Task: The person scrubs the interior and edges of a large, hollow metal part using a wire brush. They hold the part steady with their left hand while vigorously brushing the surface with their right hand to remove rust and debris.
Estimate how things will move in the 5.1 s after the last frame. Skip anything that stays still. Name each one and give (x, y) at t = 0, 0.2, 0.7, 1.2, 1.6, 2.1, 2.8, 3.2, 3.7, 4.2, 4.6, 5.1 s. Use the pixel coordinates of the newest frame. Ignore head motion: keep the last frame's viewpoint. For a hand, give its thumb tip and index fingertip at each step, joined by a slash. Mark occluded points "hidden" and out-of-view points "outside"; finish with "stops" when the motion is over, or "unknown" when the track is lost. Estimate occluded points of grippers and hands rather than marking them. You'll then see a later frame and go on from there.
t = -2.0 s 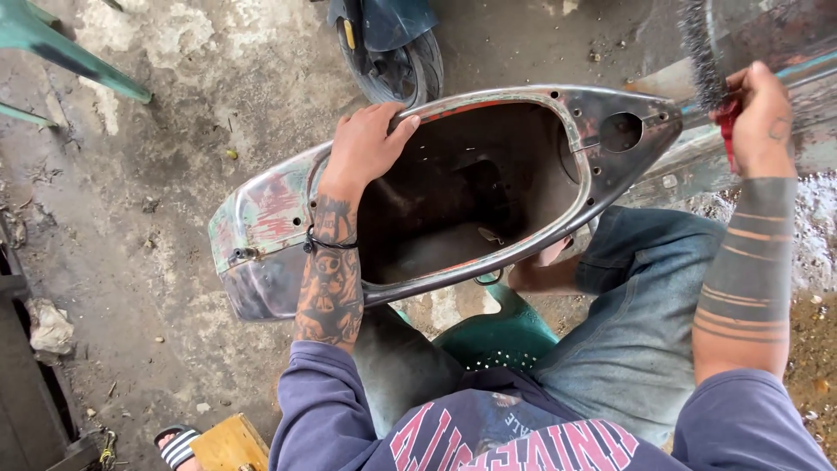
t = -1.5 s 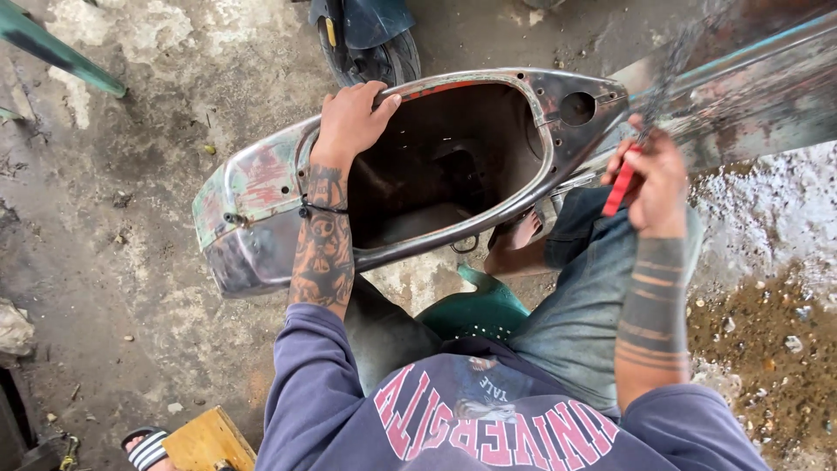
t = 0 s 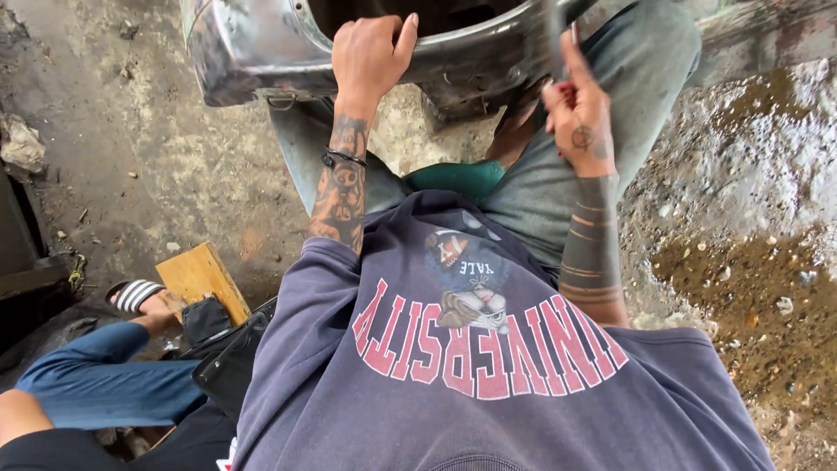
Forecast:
wire brush with red handle: (558, 52) (590, 39) (544, 53) (582, 20) (580, 32) (507, 18) (501, 53) outside (492, 12) (487, 24) (501, 73) (505, 86)
right hand: (549, 90)/(564, 37) (568, 71)/(598, 22) (551, 91)/(563, 40) (557, 72)/(579, 26) (559, 77)/(590, 31) (500, 70)/(518, 17) (493, 95)/(509, 44) (503, 53)/outside (491, 68)/(503, 8) (490, 73)/(498, 13) (497, 104)/(510, 53) (504, 120)/(516, 64)

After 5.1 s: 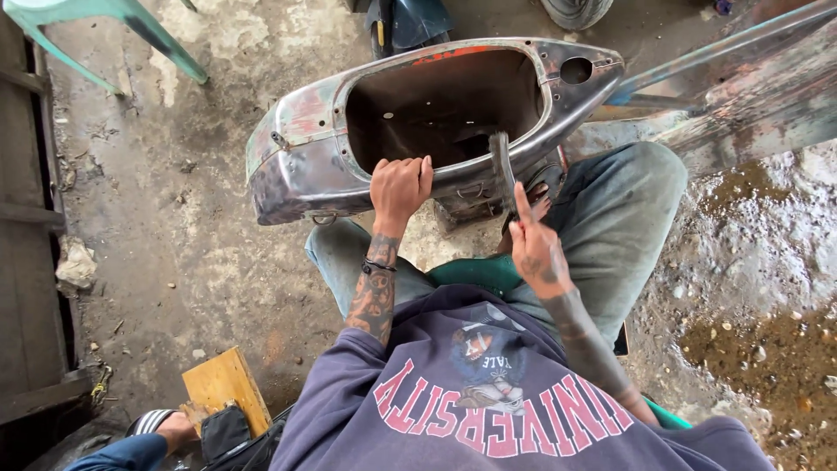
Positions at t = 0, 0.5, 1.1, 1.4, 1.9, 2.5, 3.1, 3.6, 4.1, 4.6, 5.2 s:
wire brush with red handle: (511, 195) (520, 194) (516, 190) (510, 152) (497, 147) (490, 166) (496, 188) (503, 167) (492, 165) (476, 157) (505, 163)
right hand: (514, 221)/(519, 178) (517, 220)/(526, 177) (518, 214)/(530, 176) (512, 189)/(518, 148) (502, 184)/(504, 142) (494, 201)/(497, 161) (501, 216)/(504, 181) (501, 203)/(508, 163) (493, 196)/(499, 156) (480, 192)/(483, 149) (505, 196)/(513, 154)

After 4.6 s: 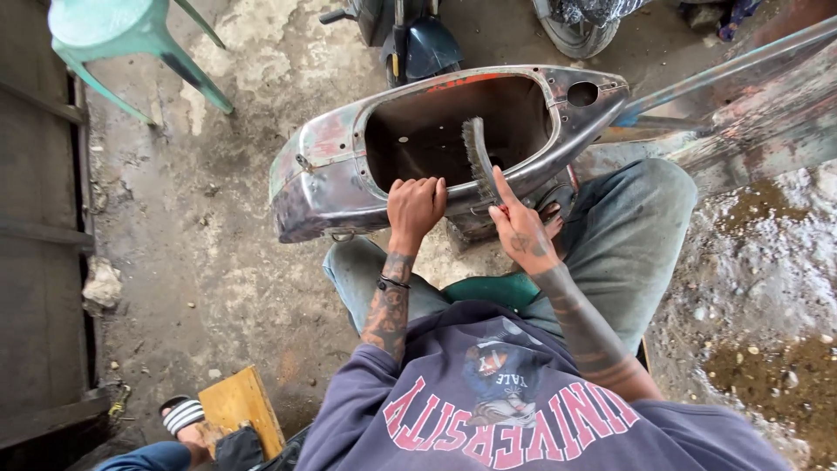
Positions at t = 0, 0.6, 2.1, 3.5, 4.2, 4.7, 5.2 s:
wire brush with red handle: (490, 178) (518, 183) (552, 151) (508, 203) (497, 202) (519, 181) (585, 152)
right hand: (494, 211)/(497, 170) (519, 215)/(526, 175) (549, 186)/(559, 147) (515, 230)/(521, 192) (511, 227)/(512, 187) (519, 218)/(522, 173) (574, 190)/(587, 143)

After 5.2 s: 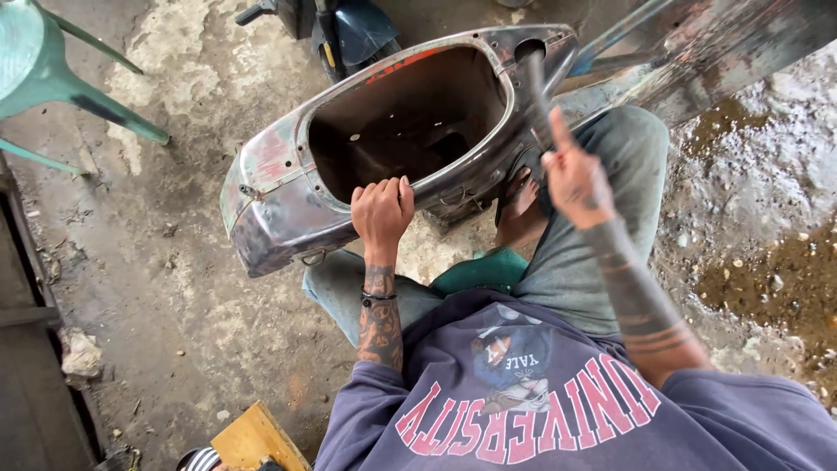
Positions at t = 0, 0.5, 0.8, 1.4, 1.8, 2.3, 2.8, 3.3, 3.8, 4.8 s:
wire brush with red handle: (544, 120) (565, 121) (477, 198) (467, 204) (523, 137) (534, 112) (484, 43) (421, 63) (445, 56) (324, 127)
left hand: (403, 183)/(399, 200) (403, 183)/(399, 202) (402, 181)/(398, 201) (404, 182)/(400, 200) (402, 183)/(399, 202) (402, 183)/(398, 203) (401, 181)/(397, 205) (331, 155)/(301, 136) (331, 165)/(300, 138) (338, 165)/(302, 141)
right hand: (541, 162)/(544, 111) (558, 162)/(565, 114) (499, 219)/(496, 175) (480, 228)/(477, 186) (521, 179)/(524, 130) (527, 164)/(524, 117) (497, 75)/(495, 27) (433, 98)/(432, 46) (444, 84)/(449, 41) (339, 143)/(324, 110)

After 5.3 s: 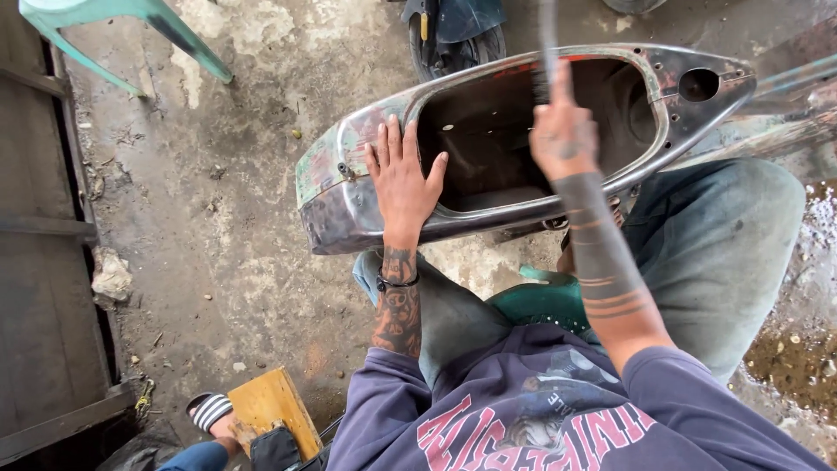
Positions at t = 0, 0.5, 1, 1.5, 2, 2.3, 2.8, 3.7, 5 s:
wire brush with red handle: (552, 68) (583, 65) (444, 102) (491, 78) (550, 71) (665, 74) (652, 61) (662, 76) (611, 79)
left hand: (442, 153)/(413, 120) (432, 162)/(414, 122) (433, 170)/(414, 123) (433, 165)/(417, 123) stops
right hand: (544, 109)/(565, 58) (576, 100)/(595, 50) (458, 136)/(450, 91) (500, 118)/(503, 69) (556, 104)/(556, 53) (675, 88)/(671, 47) (654, 72)/(695, 54) (677, 82)/(719, 72) (624, 82)/(657, 82)

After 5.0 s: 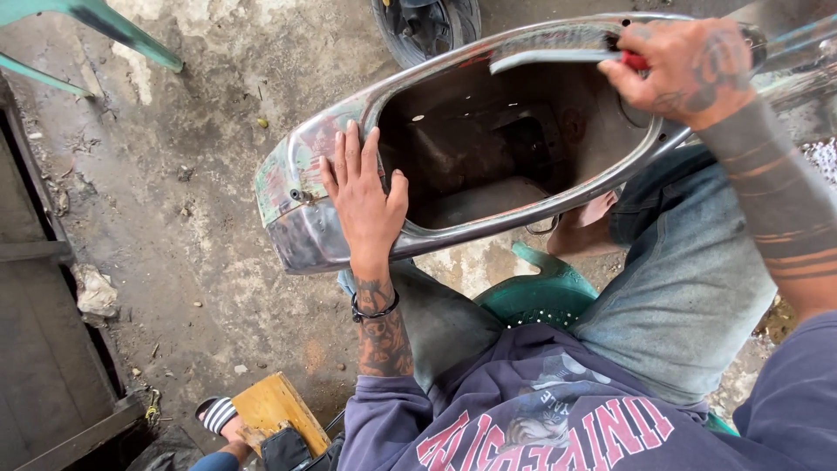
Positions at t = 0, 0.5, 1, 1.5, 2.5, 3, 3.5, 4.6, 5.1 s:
wire brush with red handle: (591, 56) (722, 42) (744, 46) (685, 68) outside (584, 49) (598, 23) (535, 61) (513, 66)
left hand: (395, 173)/(378, 130) (385, 205)/(392, 190) unknown
right hand: (607, 60)/(644, 59) (729, 66)/(733, 71) (756, 72)/(743, 85) (697, 88)/(711, 77) outside (592, 36)/(601, 36) (601, 20)/(608, 22) (542, 59)/(551, 52) (519, 60)/(530, 60)

